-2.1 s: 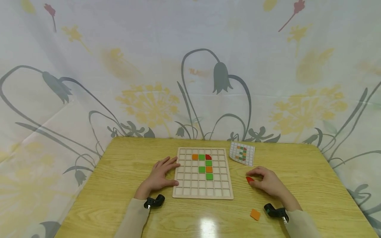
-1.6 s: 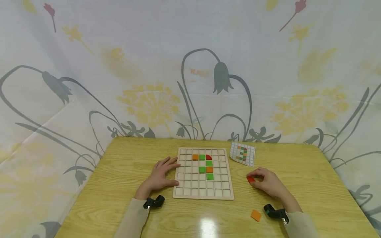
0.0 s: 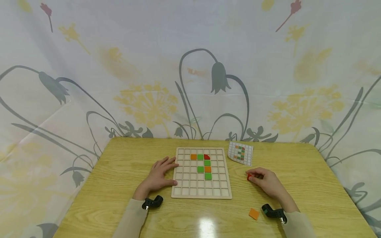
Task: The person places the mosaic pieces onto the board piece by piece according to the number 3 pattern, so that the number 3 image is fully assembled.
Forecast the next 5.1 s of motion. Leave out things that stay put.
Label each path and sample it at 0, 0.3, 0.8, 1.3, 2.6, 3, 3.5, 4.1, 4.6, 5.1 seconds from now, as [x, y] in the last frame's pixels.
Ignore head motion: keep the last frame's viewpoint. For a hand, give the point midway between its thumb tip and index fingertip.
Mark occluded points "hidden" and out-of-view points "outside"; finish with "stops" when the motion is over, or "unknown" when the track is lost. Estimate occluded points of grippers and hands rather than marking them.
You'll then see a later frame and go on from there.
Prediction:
red quarter-circle mosaic piece: [249, 177] [248, 177] [241, 176] [227, 179] [209, 181] stops
right hand: [248, 174] [247, 175] [241, 174] [228, 177] [210, 181] stops

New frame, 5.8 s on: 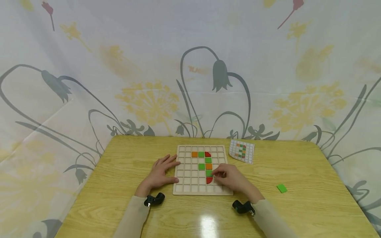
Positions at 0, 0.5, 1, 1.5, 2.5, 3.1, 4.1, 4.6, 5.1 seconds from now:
green square mosaic piece: [282, 188] [282, 188] [282, 188] [282, 188] [281, 186] [279, 185] [278, 186] [274, 186] [259, 186]
right hand: [214, 176] [237, 173] [274, 173] [278, 179] [277, 185] [275, 184] [275, 185] [271, 185] [256, 186]

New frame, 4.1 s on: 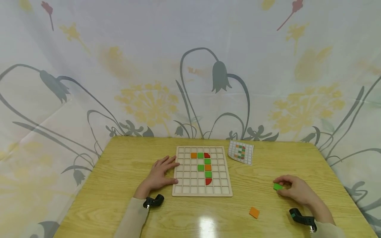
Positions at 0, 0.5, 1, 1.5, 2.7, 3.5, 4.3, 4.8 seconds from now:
green square mosaic piece: [277, 187] [273, 187] [258, 187] [246, 186] [215, 178] [202, 180] stops
right hand: [275, 186] [270, 186] [255, 187] [244, 185] [214, 179] [202, 181] stops

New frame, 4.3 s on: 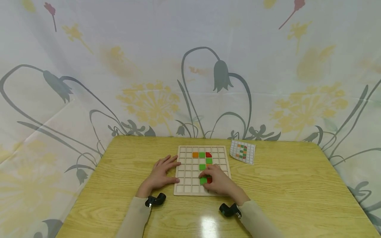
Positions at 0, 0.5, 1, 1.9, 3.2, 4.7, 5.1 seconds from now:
orange square mosaic piece: [256, 212] [256, 212] [256, 212] [256, 212] [256, 212] [252, 202] [253, 197]
right hand: [203, 181] [206, 181] [205, 181] [205, 180] [243, 187] [250, 202] [248, 196]

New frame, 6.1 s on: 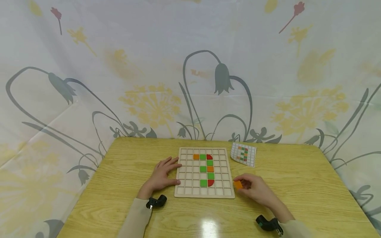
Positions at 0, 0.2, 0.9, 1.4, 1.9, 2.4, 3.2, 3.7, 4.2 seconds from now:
orange square mosaic piece: [238, 184] [232, 183] [211, 178] [198, 181] stops
right hand: [236, 185] [230, 183] [210, 178] [198, 182] stops

